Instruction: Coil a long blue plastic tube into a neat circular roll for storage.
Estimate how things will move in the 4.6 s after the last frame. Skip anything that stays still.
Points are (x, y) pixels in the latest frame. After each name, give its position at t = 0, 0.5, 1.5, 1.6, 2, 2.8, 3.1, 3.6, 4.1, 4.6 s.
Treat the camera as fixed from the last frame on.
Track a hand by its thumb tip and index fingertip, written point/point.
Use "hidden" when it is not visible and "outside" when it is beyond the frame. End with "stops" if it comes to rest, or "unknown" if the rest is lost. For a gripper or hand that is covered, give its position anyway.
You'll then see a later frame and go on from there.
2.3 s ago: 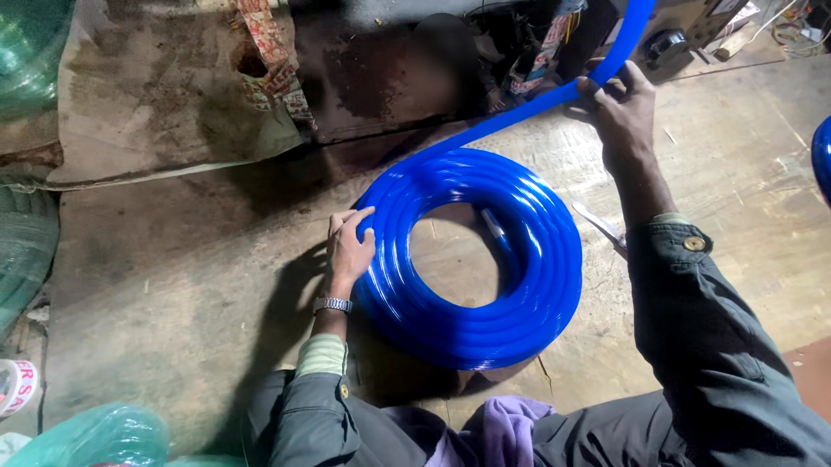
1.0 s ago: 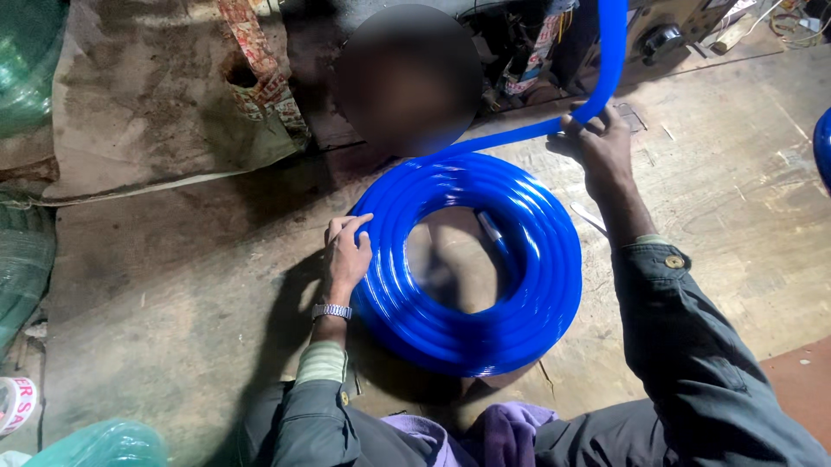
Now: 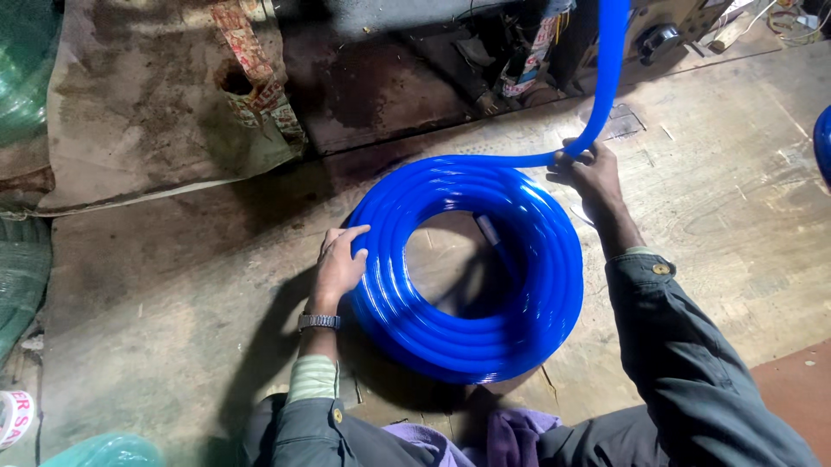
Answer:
long blue plastic tube coil: (464, 266) (461, 265) (468, 272) (468, 271) (472, 274) (489, 287) (482, 285) (508, 308) stops
left hand: (364, 252)/(369, 226) (360, 259)/(365, 231) (373, 275)/(368, 234) (373, 278)/(367, 236) (377, 286)/(364, 248) (409, 253)/(399, 231) (547, 137)/(503, 101) (637, 186)/(621, 178) (607, 274)/(596, 247) (577, 303)/(572, 267)
right hand: (550, 154)/(564, 143) (557, 170)/(568, 152) (587, 165)/(604, 143) (595, 177)/(605, 159) (604, 215)/(625, 204) (592, 260)/(598, 222) (583, 271)/(585, 248) (581, 279)/(576, 252) (587, 277)/(569, 251) (586, 273)/(587, 258)

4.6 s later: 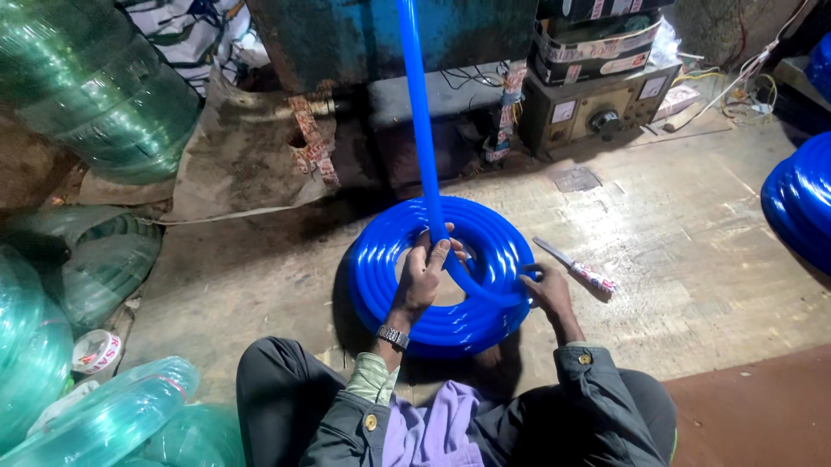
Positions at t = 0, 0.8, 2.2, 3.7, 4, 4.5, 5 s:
left hand: (444, 239)/(453, 227) (452, 263)/(462, 254) (436, 302)/(451, 300) (432, 307)/(443, 323) (429, 311)/(441, 321) (426, 333)/(431, 330) (410, 321)/(399, 326)
right hand: (516, 275)/(522, 267) (533, 276)/(534, 260) (520, 293)/(530, 269) (527, 305)/(533, 284) (524, 305)/(532, 283) (517, 314)/(531, 288) (502, 317)/(534, 302)

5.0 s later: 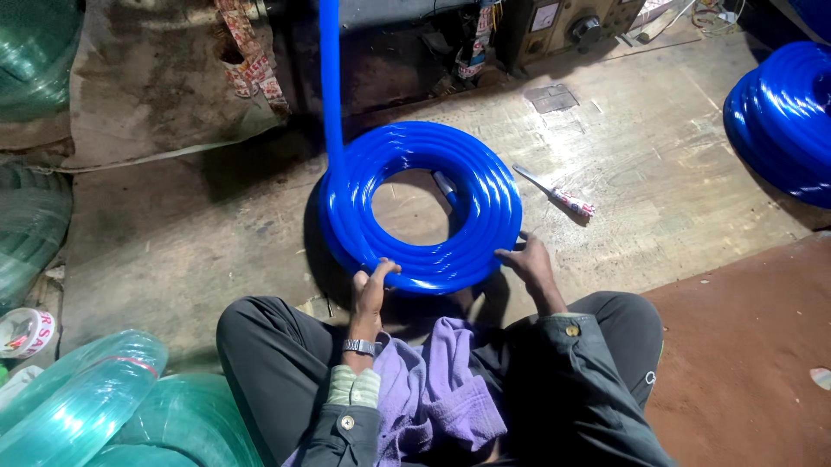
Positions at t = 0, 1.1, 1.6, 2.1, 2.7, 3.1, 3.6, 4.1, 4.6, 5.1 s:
left hand: (400, 265)/(387, 270) (342, 213)/(331, 218) (327, 218)/(329, 209) (318, 202)/(320, 201) (324, 207)/(315, 211) (325, 209)/(311, 205) (330, 212)/(316, 204) (326, 211)/(313, 201) (322, 203)/(312, 198) (322, 194)/(317, 176)
right hand: (491, 250)/(520, 232) (481, 270)/(505, 241) (430, 298)/(436, 285) (432, 284)/(433, 285) (402, 295)/(404, 294) (396, 290)/(394, 287) (382, 292)/(385, 289) (371, 286)/(372, 285) (362, 280)/(365, 276) (370, 161)/(369, 145)

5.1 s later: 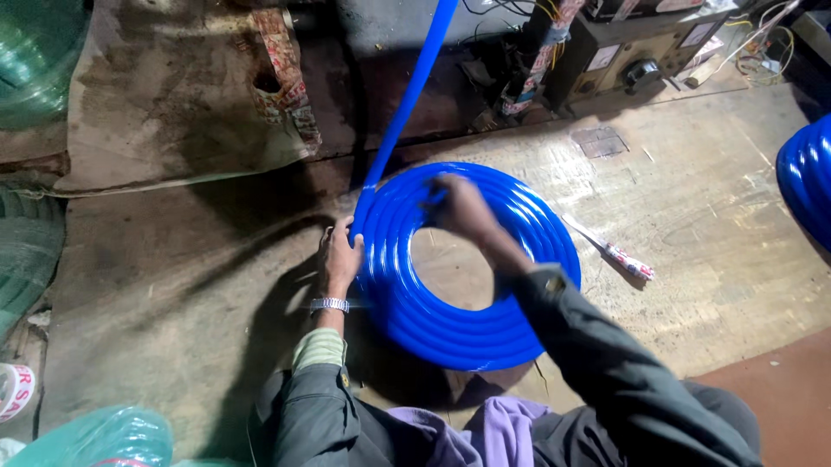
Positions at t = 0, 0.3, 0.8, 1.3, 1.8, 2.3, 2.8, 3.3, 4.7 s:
left hand: (357, 236)/(351, 216) (359, 235)/(355, 209) (357, 233)/(364, 211) (357, 227)/(365, 214) (355, 230)/(366, 212) (356, 232)/(363, 212) (355, 231)/(366, 207) stops
right hand: (422, 210)/(422, 192) (446, 59)/(471, 15) (499, 39)/(510, 14) (531, 69)/(536, 55) (543, 80)/(554, 65) (527, 97)/(535, 81) (533, 107)/(539, 91) (546, 118)/(561, 97) (545, 155)/(555, 140)

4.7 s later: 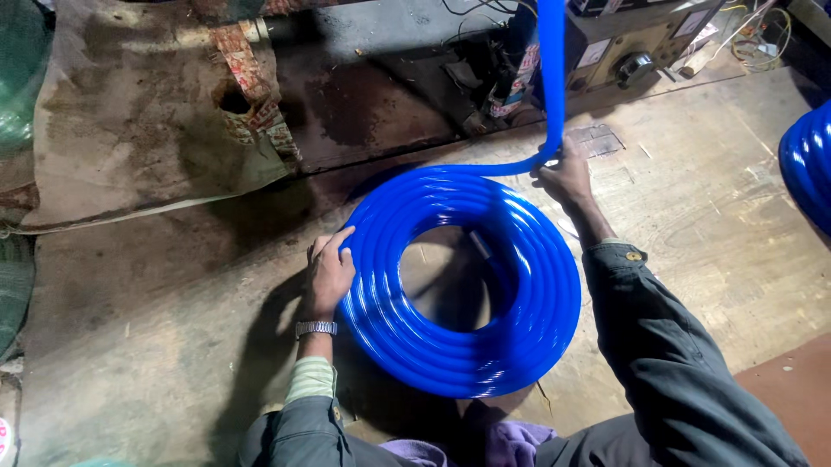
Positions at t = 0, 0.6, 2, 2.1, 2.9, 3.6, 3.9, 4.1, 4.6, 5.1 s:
long blue plastic tube coil: (458, 282) (459, 279) (471, 289) (471, 292) (471, 288) (470, 295) (471, 293) (471, 290) (463, 287) (504, 321)
left hand: (345, 252)/(353, 227) (345, 254)/(353, 228) (351, 294)/(349, 262) (351, 295)/(346, 266) (365, 328)/(345, 296) (389, 346)/(357, 310) (391, 350)/(358, 313) (388, 348)/(356, 312) (392, 324)/(368, 289) (602, 267)/(536, 219)
right hand: (535, 166)/(545, 149) (535, 164)/(543, 158) (594, 225)/(608, 209) (593, 237)/(608, 221) (581, 257)/(592, 240) (586, 291)/(586, 251) (584, 312)/(589, 275) (586, 302)/(593, 269) (576, 304)/(573, 276) (597, 318)/(578, 289)

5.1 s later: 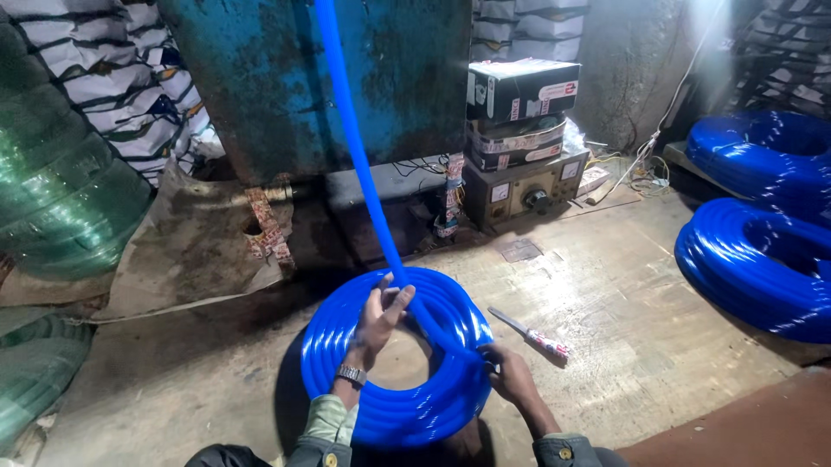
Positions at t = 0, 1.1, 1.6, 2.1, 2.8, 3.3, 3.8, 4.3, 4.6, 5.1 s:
left hand: (410, 286)/(397, 274) (365, 286)/(366, 283) (364, 326)/(383, 330) (382, 327)/(393, 344) (385, 347)/(395, 360) (351, 355)/(357, 353) (344, 371)/(351, 369) (344, 399)/(352, 394) (348, 409)/(354, 407) (346, 404)/(347, 407)
right hand: (493, 371)/(476, 348) (471, 346)/(487, 344) (484, 333)/(501, 326) (493, 332)/(498, 320) (497, 341)/(501, 332) (482, 354)/(497, 337) (479, 362)/(496, 340) (473, 378)/(493, 352) stops

